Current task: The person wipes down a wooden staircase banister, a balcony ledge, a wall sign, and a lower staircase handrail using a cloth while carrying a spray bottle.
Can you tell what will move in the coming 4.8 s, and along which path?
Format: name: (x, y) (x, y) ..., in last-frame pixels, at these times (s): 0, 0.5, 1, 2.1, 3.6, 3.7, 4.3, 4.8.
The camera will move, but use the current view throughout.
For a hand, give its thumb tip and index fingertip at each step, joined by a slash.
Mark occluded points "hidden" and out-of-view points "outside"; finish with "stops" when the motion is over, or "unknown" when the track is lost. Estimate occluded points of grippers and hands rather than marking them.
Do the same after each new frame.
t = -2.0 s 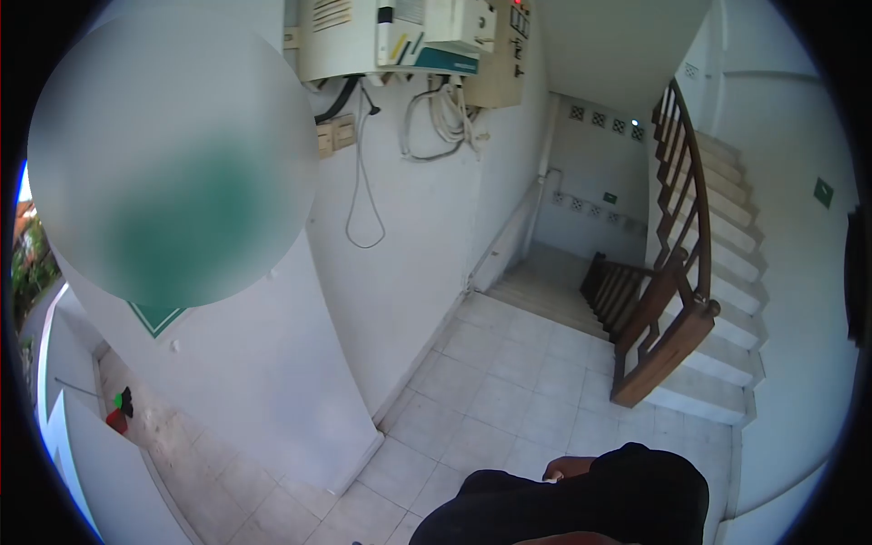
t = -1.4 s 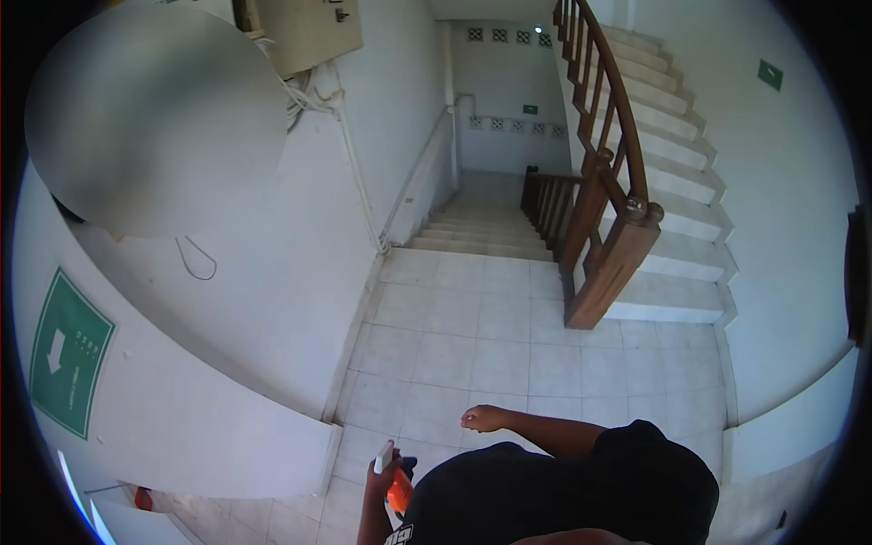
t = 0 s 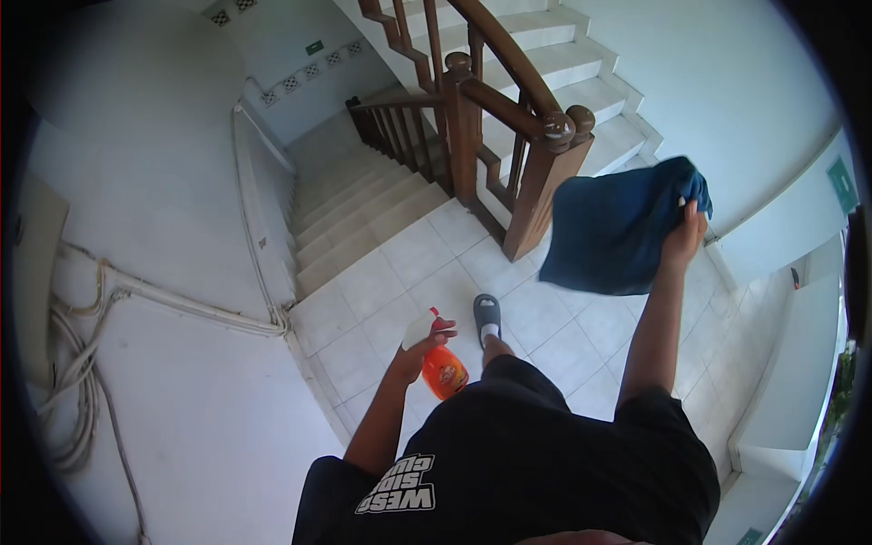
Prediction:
orange spray bottle: (440, 362) (407, 274) (384, 208) (379, 88) (331, 108) (341, 105) (373, 98) (336, 123)
blue cloth: (616, 229) (536, 107) (535, 122) (435, 60) (392, 109) (396, 112) (426, 84) (426, 97)
left hand: (440, 339)/(446, 322) (422, 258)/(420, 250) (397, 194)/(398, 189) (395, 79)/(400, 80) (345, 97)/(349, 98) (356, 96)/(361, 97) (392, 91)/(394, 94) (349, 115)/(351, 116)
right hand: (693, 202)/(677, 201) (544, 108)/(545, 107) (539, 117)/(556, 106) (443, 45)/(446, 46) (399, 97)/(402, 101) (403, 102)/(408, 104) (433, 82)/(438, 75) (418, 96)/(429, 89)

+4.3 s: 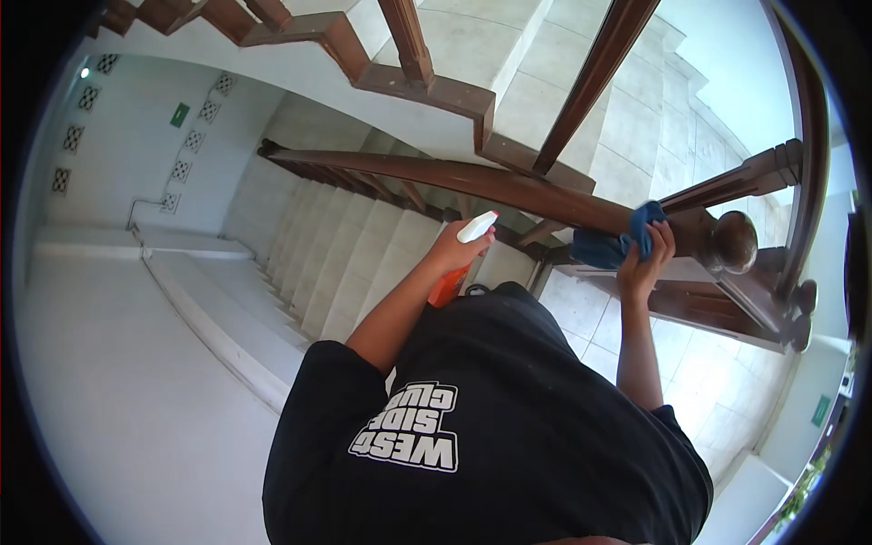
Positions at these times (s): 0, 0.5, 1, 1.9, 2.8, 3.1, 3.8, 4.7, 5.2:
orange spray bottle: (454, 270) (347, 290) (335, 291) (396, 244) (402, 231) (362, 255) (358, 269) (341, 300) (339, 312)
blue cloth: (616, 240) (534, 196) (381, 212) (397, 257) (401, 239) (369, 256) (519, 255) (574, 251) (545, 239)
left hand: (491, 238)/(491, 234) (357, 261)/(359, 257) (343, 269)/(343, 265) (193, 305)/(231, 311) (219, 298)/(218, 292) (325, 255)/(316, 226) (367, 253)/(374, 237) (347, 284)/(349, 276) (346, 300)/(346, 293)
right hand: (640, 242)/(652, 227) (506, 191)/(525, 171) (396, 220)/(401, 213) (399, 247)/(402, 229) (396, 244)/(398, 228) (357, 264)/(360, 245) (576, 251)/(586, 254) (629, 244)/(636, 247) (593, 229)/(606, 232)

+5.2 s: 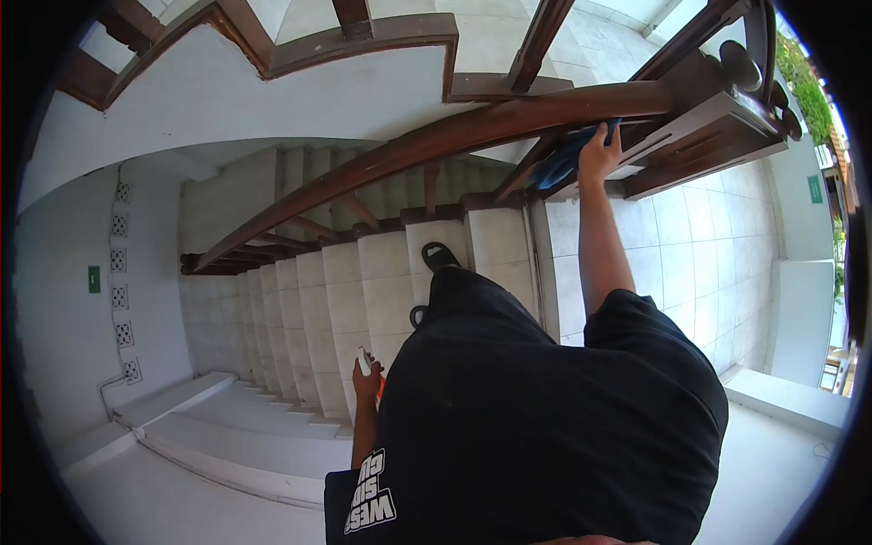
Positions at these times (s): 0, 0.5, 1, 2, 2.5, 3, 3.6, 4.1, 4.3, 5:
orange spray bottle: (375, 379) (366, 396) (366, 391) (297, 299) (294, 323) (293, 346) (304, 382) (311, 386) (315, 393) (319, 404)
blue cloth: (564, 159) (524, 150) (505, 186) (491, 155) (427, 190) (373, 204) (318, 261) (430, 147) (398, 169) (338, 196)
left hand: (375, 361)/(368, 353) (360, 375)/(355, 371) (359, 368)/(355, 364) (298, 272)/(294, 266) (296, 306)/(293, 299) (299, 345)/(296, 340) (297, 355)/(294, 352) (300, 361)/(298, 357) (299, 373)/(298, 370) (306, 387)/(304, 385)
right hand: (610, 122)/(618, 121) (534, 137)/(544, 132) (553, 131)/(557, 132) (514, 138)/(517, 140) (468, 150)/(474, 151) (383, 177)/(387, 178) (322, 242)/(324, 234) (399, 151)/(413, 127) (361, 177)/(373, 145) (355, 195)/(346, 162)

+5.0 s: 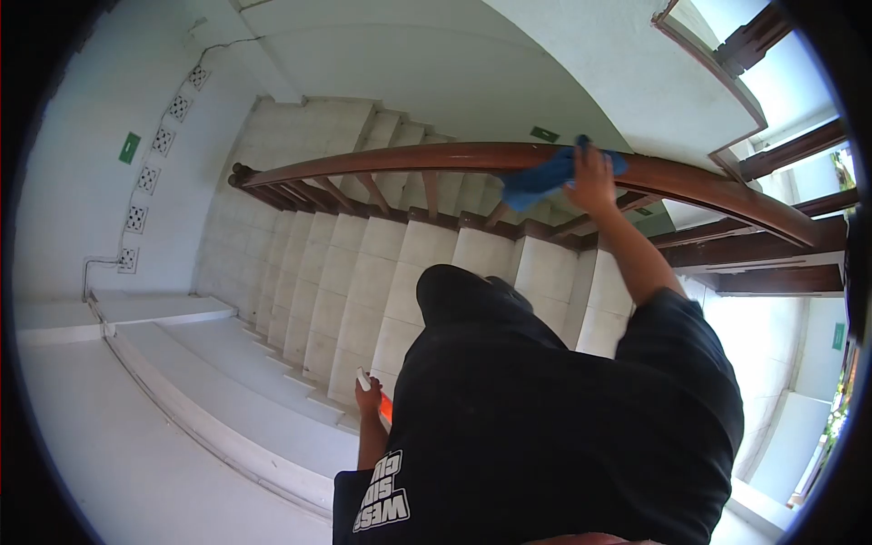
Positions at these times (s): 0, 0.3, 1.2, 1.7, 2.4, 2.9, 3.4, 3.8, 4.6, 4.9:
orange spray bottle: (381, 402) (392, 395) (418, 392) (425, 379) (368, 368) (380, 355) (418, 381) (417, 363) (430, 401) (395, 379)
blue cloth: (548, 176) (621, 203) (448, 175) (384, 247) (572, 193) (528, 171) (470, 175) (498, 164) (445, 163) (522, 163)
left hand: (373, 377)/(368, 372) (385, 367)/(380, 361) (393, 366)/(386, 363) (408, 359)/(399, 356) (362, 330)/(359, 324) (376, 321)/(369, 312) (391, 354)/(384, 353) (398, 331)/(390, 329) (403, 376)/(395, 373) (374, 350)/(366, 346)
right hand: (567, 185)/(580, 146) (619, 192)/(645, 159) (429, 159)/(425, 151) (391, 201)/(405, 216) (624, 188)/(594, 168) (524, 128)/(531, 115) (447, 162)/(464, 142) (510, 177)/(508, 138) (453, 172)/(455, 139) (538, 174)/(539, 139)

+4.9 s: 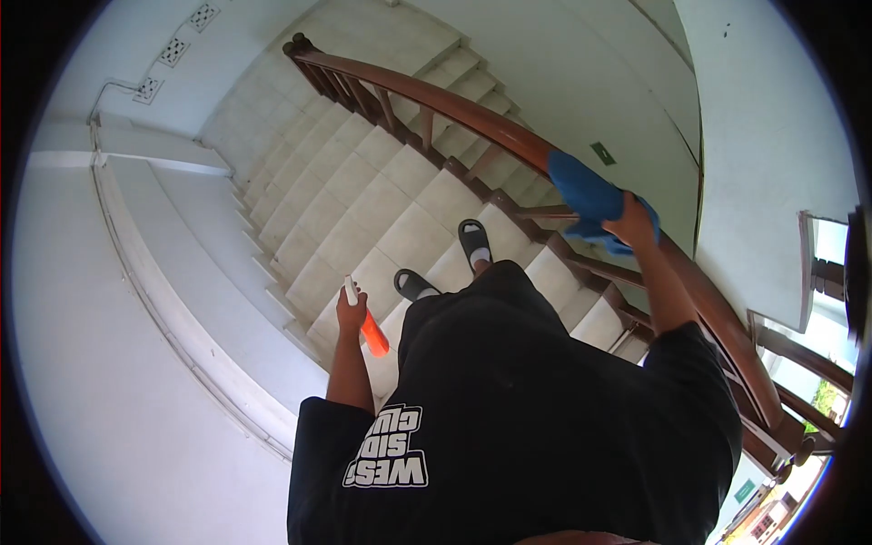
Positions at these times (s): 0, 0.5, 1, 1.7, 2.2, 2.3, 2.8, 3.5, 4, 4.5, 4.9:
orange spray bottle: (369, 330) (345, 354) (329, 313) (372, 177) (366, 188) (365, 190) (329, 232) (301, 299) (289, 309) (280, 296) (286, 219)
blue cloth: (597, 202) (601, 207) (562, 181) (532, 155) (492, 130) (492, 130) (504, 142) (523, 153) (530, 158) (472, 125) (434, 101)
left hand: (362, 294)/(354, 285) (333, 320)/(328, 314) (320, 285)/(315, 281) (379, 150)/(373, 137) unknown
right hand: (605, 221)/(624, 190) (610, 223)/(628, 192) (569, 187)/(574, 151) (529, 162)/(532, 126) (490, 129)/(494, 107) (492, 131)/(495, 109) (500, 146)/(501, 113) (534, 167)/(545, 132) (541, 168)/(551, 135) (468, 126)/(481, 100) (429, 106)/(437, 84)

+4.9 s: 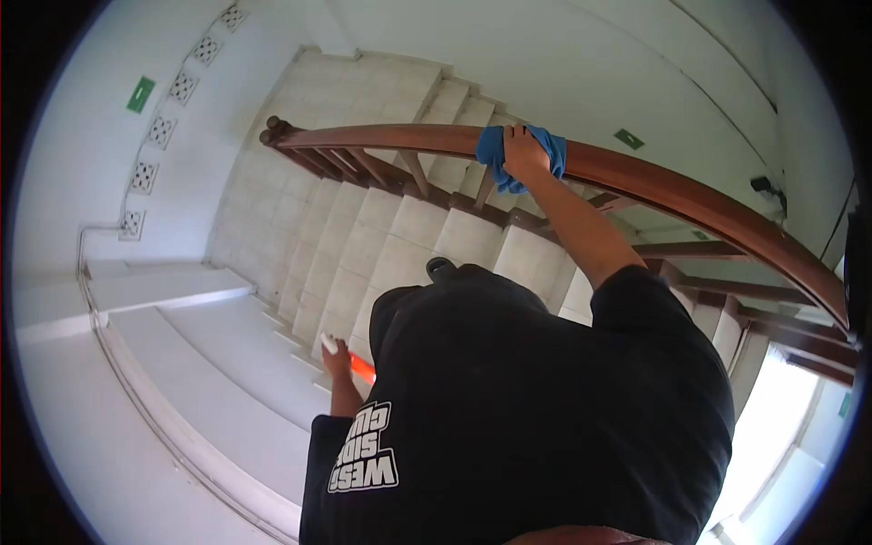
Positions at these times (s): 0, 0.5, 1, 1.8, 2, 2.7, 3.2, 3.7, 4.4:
orange spray bottle: (357, 364) (359, 289) (343, 344) (351, 306) (345, 327) (347, 387) (351, 362) (367, 294) (385, 351)
blue cloth: (515, 154) (597, 175) (460, 145) (618, 186) (569, 167) (593, 184) (486, 152) (418, 145) (412, 149)
left hand: (340, 337)/(330, 332) (355, 258)/(349, 245) (334, 314)/(327, 304) (352, 272)/(346, 262) (346, 293)/(341, 282) (336, 357)/(330, 353) (337, 332)/(330, 329) (353, 267)/(343, 262) (361, 330)/(354, 332)
right hand: (510, 163)/(510, 128) (604, 194)/(600, 146) (460, 149)/(452, 127) (630, 196)/(634, 150) (567, 180)/(563, 134) (593, 186)/(627, 146) (473, 157)/(486, 130) (415, 151)/(424, 128) (405, 149)/(408, 124)

